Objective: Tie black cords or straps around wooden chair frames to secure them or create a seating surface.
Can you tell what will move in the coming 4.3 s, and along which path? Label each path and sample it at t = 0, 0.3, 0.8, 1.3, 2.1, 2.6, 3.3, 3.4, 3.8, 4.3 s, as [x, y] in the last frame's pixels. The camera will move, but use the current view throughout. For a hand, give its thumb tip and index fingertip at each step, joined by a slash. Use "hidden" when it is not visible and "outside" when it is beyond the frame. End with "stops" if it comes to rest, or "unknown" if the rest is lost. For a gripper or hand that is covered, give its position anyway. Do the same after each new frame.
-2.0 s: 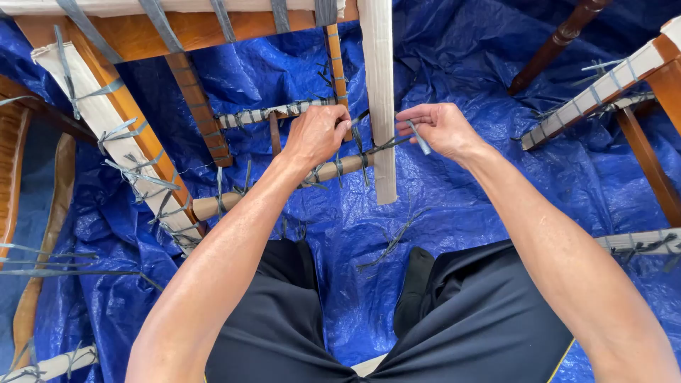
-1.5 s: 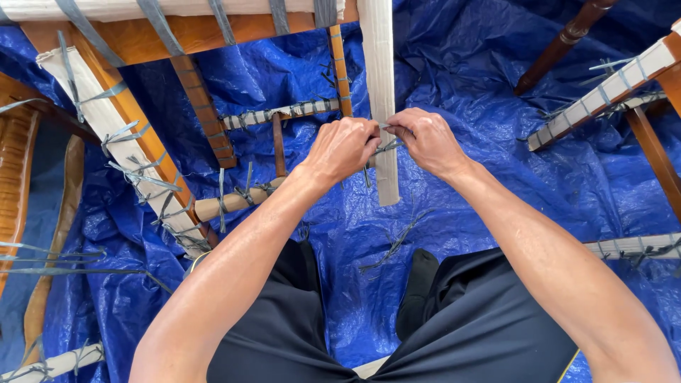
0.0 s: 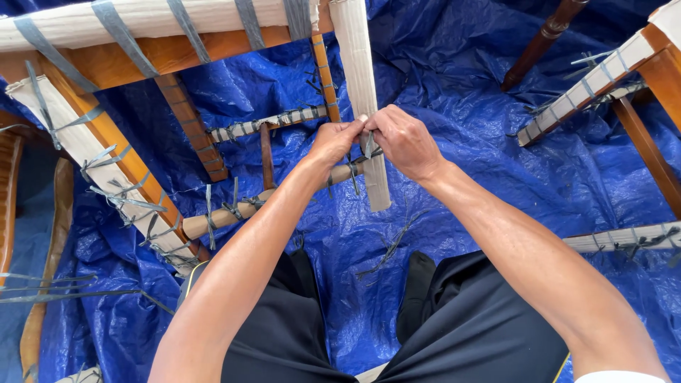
grey plastic tie strap: [368, 134] [368, 126] [372, 119] stops
left hand: [364, 118]/[366, 138] [356, 120]/[354, 129] [343, 110]/[345, 116] [342, 114]/[342, 118] [368, 125]/[354, 126] [372, 121]/[363, 122] [363, 126]/[366, 119] [363, 127]/[366, 120] [367, 123]/[362, 119] [367, 120]/[362, 116]
right hand: [374, 131]/[372, 129] [380, 125]/[380, 121] [402, 112]/[407, 119] [382, 119]/[384, 116] [378, 108]/[381, 118] [369, 121]/[368, 117] [370, 121]/[372, 118] [370, 121]/[370, 118] [374, 120]/[372, 111] [378, 116]/[381, 112]

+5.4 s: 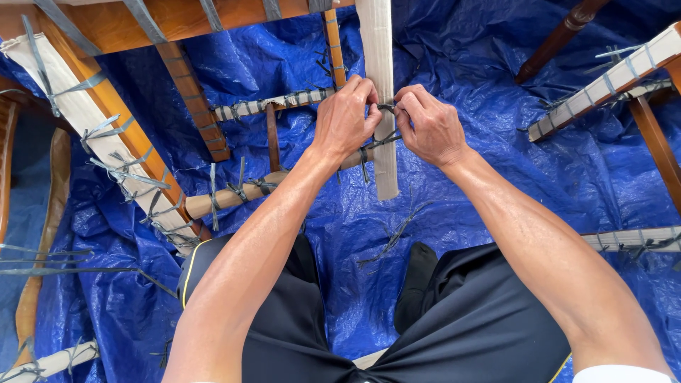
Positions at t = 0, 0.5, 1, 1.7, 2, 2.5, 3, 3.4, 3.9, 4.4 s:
grey plastic tie strap: [385, 106] [383, 106] [381, 104] [398, 97] stops
grey plastic tie strap: hidden hidden hidden hidden hidden hidden hidden hidden [342, 200] [336, 185]
bundle of grey tie straps: hidden hidden hidden [329, 344] [329, 344] [307, 255] [313, 252] [340, 230] [370, 230] [370, 230]
left hand: [376, 108]/[370, 102] [366, 102]/[360, 96] [356, 102]/[353, 95] [360, 137]/[362, 129] [316, 194]/[316, 193] [321, 256]/[308, 245] [341, 262]/[321, 252] [355, 227]/[343, 221] [360, 206]/[352, 197] [341, 192]/[339, 192]
right hand: [399, 109]/[404, 107] [405, 109]/[408, 107] [414, 114]/[419, 101] [453, 98]/[453, 94] [507, 101]/[510, 110] [493, 141]/[496, 144] [460, 194]/[469, 195] [469, 168]/[478, 172] [479, 137]/[485, 142] [443, 158]/[450, 160]

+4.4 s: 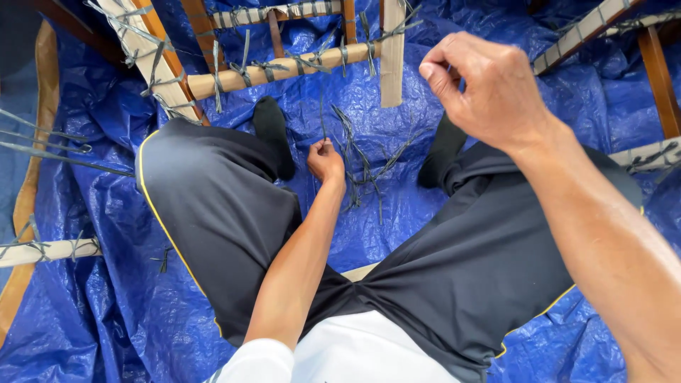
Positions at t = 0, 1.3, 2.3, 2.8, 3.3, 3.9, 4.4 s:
grey plastic tie strap: [323, 133] [377, 22] outside outside outside outside outside
left hand: [327, 140]/[326, 141] [366, 7]/[371, 26] outside outside outside outside outside
right hand: [431, 68]/[438, 73] [405, 7]/[394, 10] outside outside outside outside outside

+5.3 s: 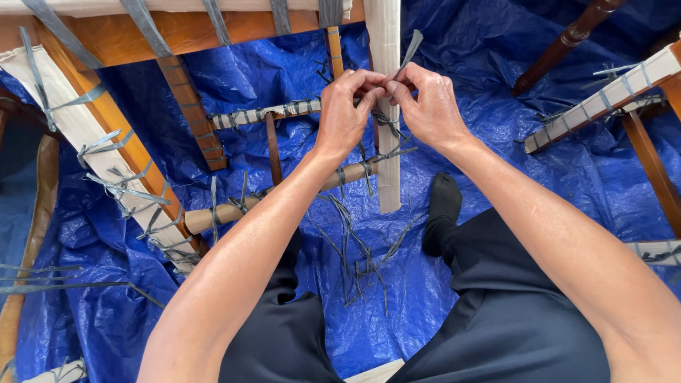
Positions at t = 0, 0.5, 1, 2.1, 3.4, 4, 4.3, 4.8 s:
left hand: [383, 89]/[385, 78] [383, 94]/[380, 88] [381, 92]/[376, 86] [384, 97]/[380, 97] [374, 102]/[367, 97] [363, 231]/[364, 226] [347, 222]/[335, 209] [360, 229]/[356, 219]
right hand: [390, 82]/[393, 85] [392, 74]/[401, 75] [387, 96]/[391, 89] [390, 85]/[398, 89] [422, 81]/[432, 84] [407, 209]/[417, 196] [415, 209]/[425, 200] [426, 189]/[434, 183]

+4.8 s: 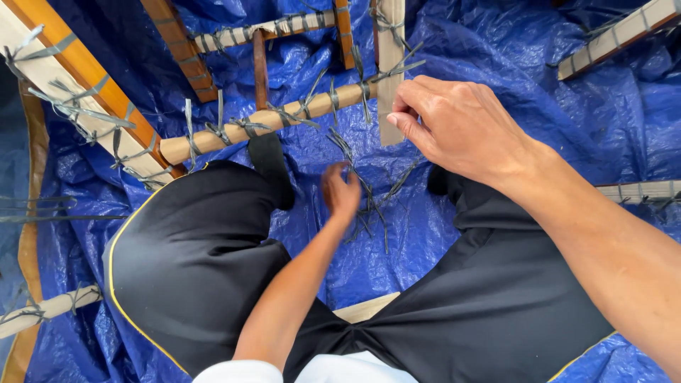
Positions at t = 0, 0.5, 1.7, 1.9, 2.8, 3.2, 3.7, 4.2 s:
grey plastic tie strap: [349, 176] outside outside outside outside outside outside outside
left hand: [351, 174]/[348, 164] [430, 58]/outside outside outside outside outside outside outside
right hand: [395, 118]/[404, 111] [456, 8]/[419, 21] outside outside outside outside outside outside

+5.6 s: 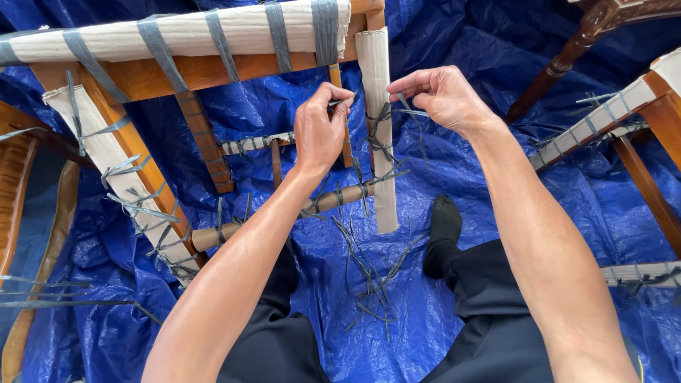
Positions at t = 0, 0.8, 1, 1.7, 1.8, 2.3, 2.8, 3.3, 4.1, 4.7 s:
grey plastic tie strap: [402, 100] [383, 63] [373, 75] [381, 80] [376, 79] [375, 89] [370, 87] [378, 86] [377, 84] [377, 73]
left hand: [347, 99]/[346, 96] [360, 102]/[356, 98] [368, 104]/[366, 100] [380, 83]/[377, 78] [368, 72]/[367, 71] [370, 94]/[367, 90] [368, 82]/[372, 94] [346, 80]/[348, 85] [360, 73]/[355, 81] [368, 67]/[369, 66]
right hand: [413, 104]/[389, 90] [389, 88]/[385, 81] [386, 87]/[383, 80] [377, 88]/[375, 82] [375, 87]/[377, 84] [377, 94]/[374, 85] [377, 95]/[382, 88] [399, 84]/[409, 89] [385, 63]/[398, 71] [377, 83]/[379, 79]

